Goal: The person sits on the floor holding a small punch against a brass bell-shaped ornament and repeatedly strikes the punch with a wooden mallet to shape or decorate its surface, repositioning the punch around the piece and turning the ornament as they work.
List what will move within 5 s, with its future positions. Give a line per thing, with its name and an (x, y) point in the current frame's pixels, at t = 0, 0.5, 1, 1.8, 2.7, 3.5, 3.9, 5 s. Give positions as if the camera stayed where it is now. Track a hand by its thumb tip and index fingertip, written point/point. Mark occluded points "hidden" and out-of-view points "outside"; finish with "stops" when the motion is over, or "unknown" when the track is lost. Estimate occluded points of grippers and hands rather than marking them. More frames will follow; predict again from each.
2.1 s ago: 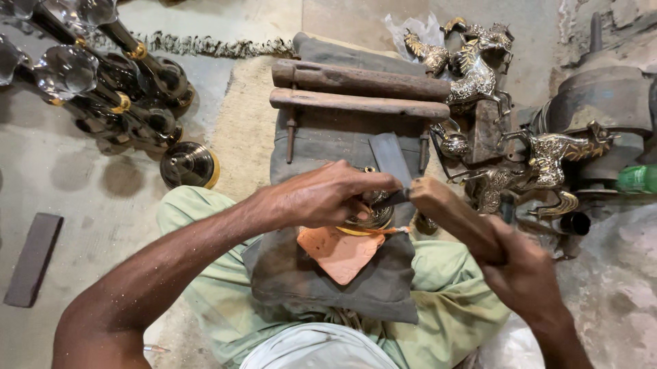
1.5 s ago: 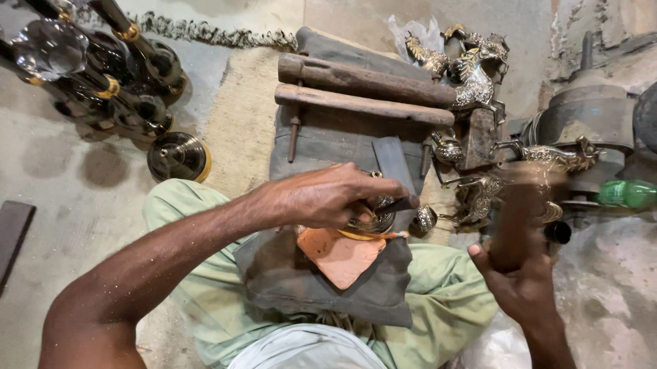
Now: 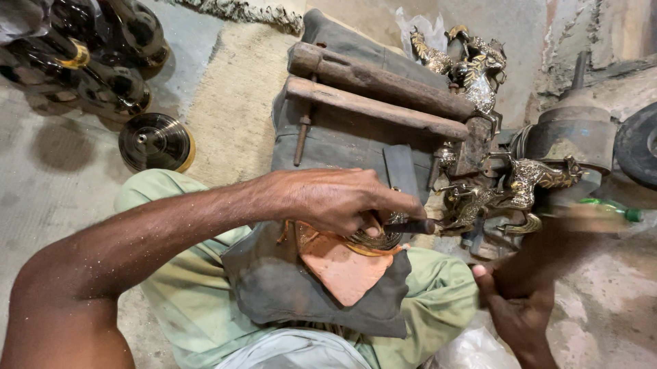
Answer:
wooden mallet stick: (544, 251) (482, 251) (537, 256) (520, 254) (495, 241) (490, 245) (538, 239) (492, 227)
small dark metal punch: (410, 227) (405, 227) (403, 224) (399, 219) (395, 213) (392, 208) (391, 204) (386, 188)
left hand: (374, 233)/(424, 217) (370, 233)/(426, 224) (364, 229)/(424, 221) (365, 224)/(418, 216) (362, 220)/(417, 203) (357, 214)/(409, 200) (356, 212)/(408, 198) (356, 200)/(403, 184)
right hand: (476, 270)/(491, 262) (476, 265)/(499, 256) (491, 267)/(505, 258) (494, 267)/(506, 256) (492, 259)/(511, 252) (508, 254)/(521, 245) (506, 257)/(520, 232) (510, 250)/(536, 216)

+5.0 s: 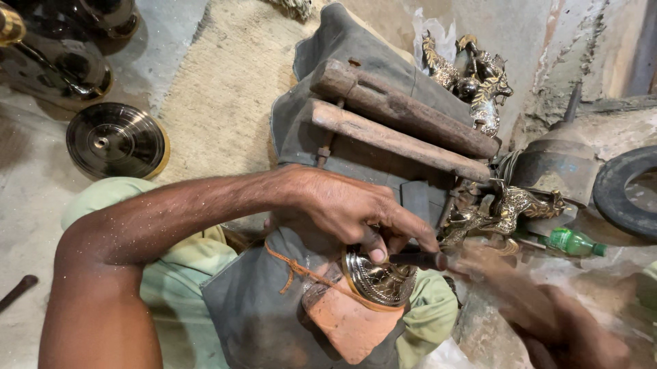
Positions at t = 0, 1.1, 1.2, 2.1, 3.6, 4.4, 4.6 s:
wooden mallet stick: (505, 289) (499, 276) (511, 267) hidden (376, 352) (505, 278) (482, 266)
small dark metal punch: (418, 259) (411, 245) (404, 219) (432, 212) (422, 268) (427, 280) (425, 279)
engraved brass bell-shaped ornament: (380, 275) (380, 275) (380, 275) (374, 247) (392, 269) (394, 277) (394, 277)
left hand: (381, 270)/(436, 256) (381, 253)/(433, 234) (390, 238)/(432, 219) (408, 251)/(400, 227) (408, 299)/(417, 261) (390, 291)/(441, 277) (385, 288)/(438, 275)
right hand: (523, 318)/(553, 286) (520, 308)/(539, 280) (501, 299)/(527, 277) (350, 307)/(360, 293) (344, 336)/(365, 301) (466, 326)/(486, 299) (473, 321)/(497, 284)

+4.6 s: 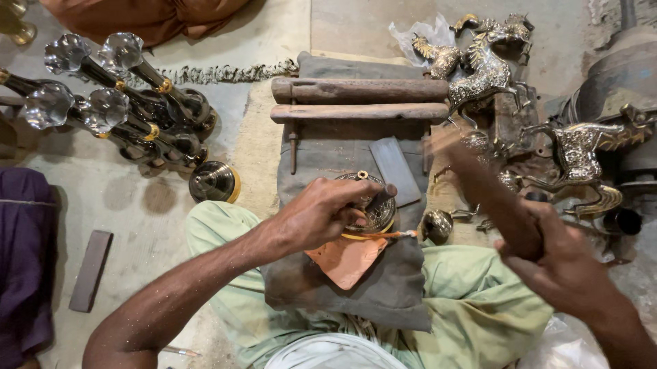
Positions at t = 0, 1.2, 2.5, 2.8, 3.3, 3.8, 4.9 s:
wooden mallet stick: (491, 195) (520, 193) (518, 202) (492, 208) (542, 184) (480, 215) (531, 177)
small dark metal punch: (378, 197) (377, 200) (368, 201) (370, 202) (367, 201) (361, 199) (358, 192)
left hand: (347, 213)/(383, 189) (354, 215)/(377, 191) (343, 221)/(370, 194) (343, 222)/(364, 195) (340, 215)/(367, 193) (344, 210)/(363, 191) (338, 205)/(366, 185)
right hand: (505, 258)/(515, 209) (496, 255)/(509, 208) (508, 239)/(519, 213) (509, 236)/(522, 225) (510, 236)/(529, 203) (500, 237)/(519, 214) (507, 235)/(526, 199)

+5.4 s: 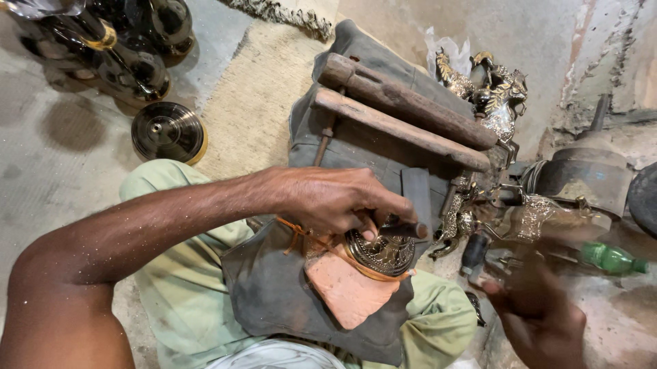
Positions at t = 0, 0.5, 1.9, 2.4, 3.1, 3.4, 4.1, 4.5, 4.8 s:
wooden mallet stick: (534, 261) (484, 255) (511, 229) (513, 220) (477, 267) (474, 279) (446, 259) (457, 251) (460, 252)
small dark metal punch: (403, 230) (403, 222) (402, 205) (395, 144) (418, 174) (401, 167) (368, 221) (371, 221) (410, 243)
left hand: (369, 234)/(412, 228) (371, 234)/(412, 220) (372, 223)/(416, 198) (382, 183)/(407, 154) (399, 208)/(390, 191) (399, 210)/(382, 183) (366, 264)/(358, 238) (369, 254)/(371, 232) (397, 269)/(416, 233)
right hand: (497, 294)/(516, 277) (503, 299)/(527, 262) (517, 287)/(545, 249) (532, 272)/(563, 234) (434, 295)/(444, 279) (431, 315)/(442, 297) (396, 308)/(399, 272) (413, 279)/(422, 258) (430, 288)/(449, 252)

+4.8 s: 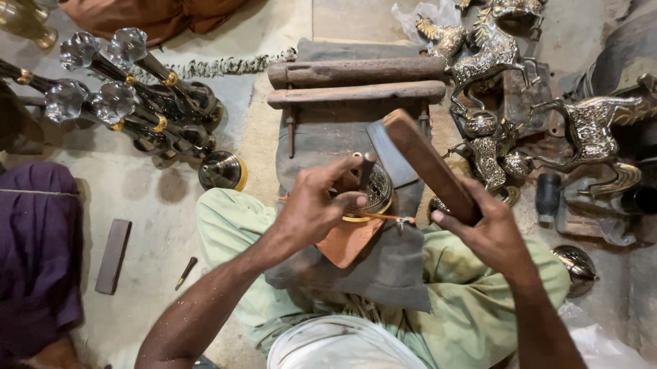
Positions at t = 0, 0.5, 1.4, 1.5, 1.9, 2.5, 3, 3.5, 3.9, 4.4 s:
wooden mallet stick: (433, 169) (470, 138) (490, 127) (455, 161) (494, 217) (484, 226) (410, 322) stops
small dark metal punch: (365, 172) (376, 173) (374, 174) (376, 175) (275, 137) (309, 162) (238, 164) (202, 157) hidden hidden
engraved brass bell-shaped ornament: (364, 189) (364, 189) (364, 189) (364, 189) (364, 189) (364, 189) (364, 189) (458, 169) (611, 237) (636, 261)
left hand: (362, 198)/(368, 161) (354, 192)/(381, 160) (354, 192)/(378, 165) (354, 191)/(376, 165) (290, 165)/(277, 128) (322, 191)/(313, 156) (258, 183)/(245, 156) (218, 149)/(206, 143) (234, 151)/(221, 152) (220, 148)/(224, 151)
right hand: (435, 220)/(448, 181) (479, 189)/(499, 147) (494, 182)/(509, 150) (510, 195)/(507, 160) (454, 235)/(464, 230) (441, 258)/(456, 253) (411, 204)/(416, 186) (490, 200)/(503, 184) (651, 250)/outside outside

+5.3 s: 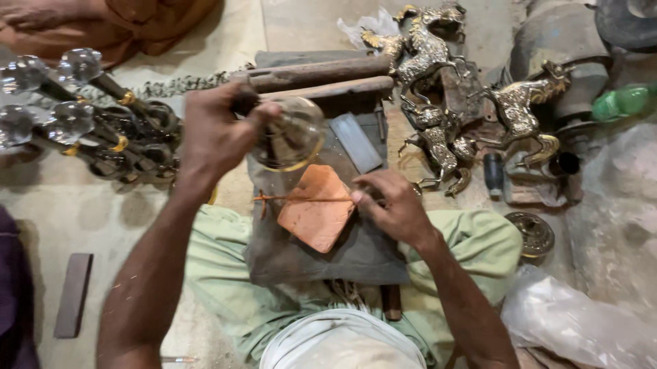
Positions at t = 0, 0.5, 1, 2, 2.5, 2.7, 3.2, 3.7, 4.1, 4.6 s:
wooden mallet stick: (391, 299) (391, 299) (391, 299) (390, 293) (448, 198) (444, 138) (407, 83) (404, 111) (441, 118) (415, 184)
small dark metal punch: (244, 100) (316, 127) (283, 129) (331, 140) (348, 146) (349, 145) (337, 147) (346, 149) (350, 154) (364, 171)
smooth brass bell-shaped ornament: (287, 133) (323, 176) (331, 175) stops
left hand: (277, 106)/(267, 104) (332, 147)/(317, 135) (295, 147)/(297, 123) (334, 169)/(331, 134) (336, 165)/(349, 131) (335, 165)/(347, 134) (321, 168)/(338, 132) (329, 169)/(350, 135) (336, 176)/(354, 138) (340, 184)/(372, 159)
right hand: (359, 195)/(363, 180) (334, 217)/(336, 204) (408, 183)/(415, 180) (390, 249)/(392, 228) (425, 234)/(438, 201) (432, 201)/(441, 161) (434, 158)/(429, 119) (432, 172)/(437, 139) (429, 184)/(439, 153) (415, 211)/(436, 199)

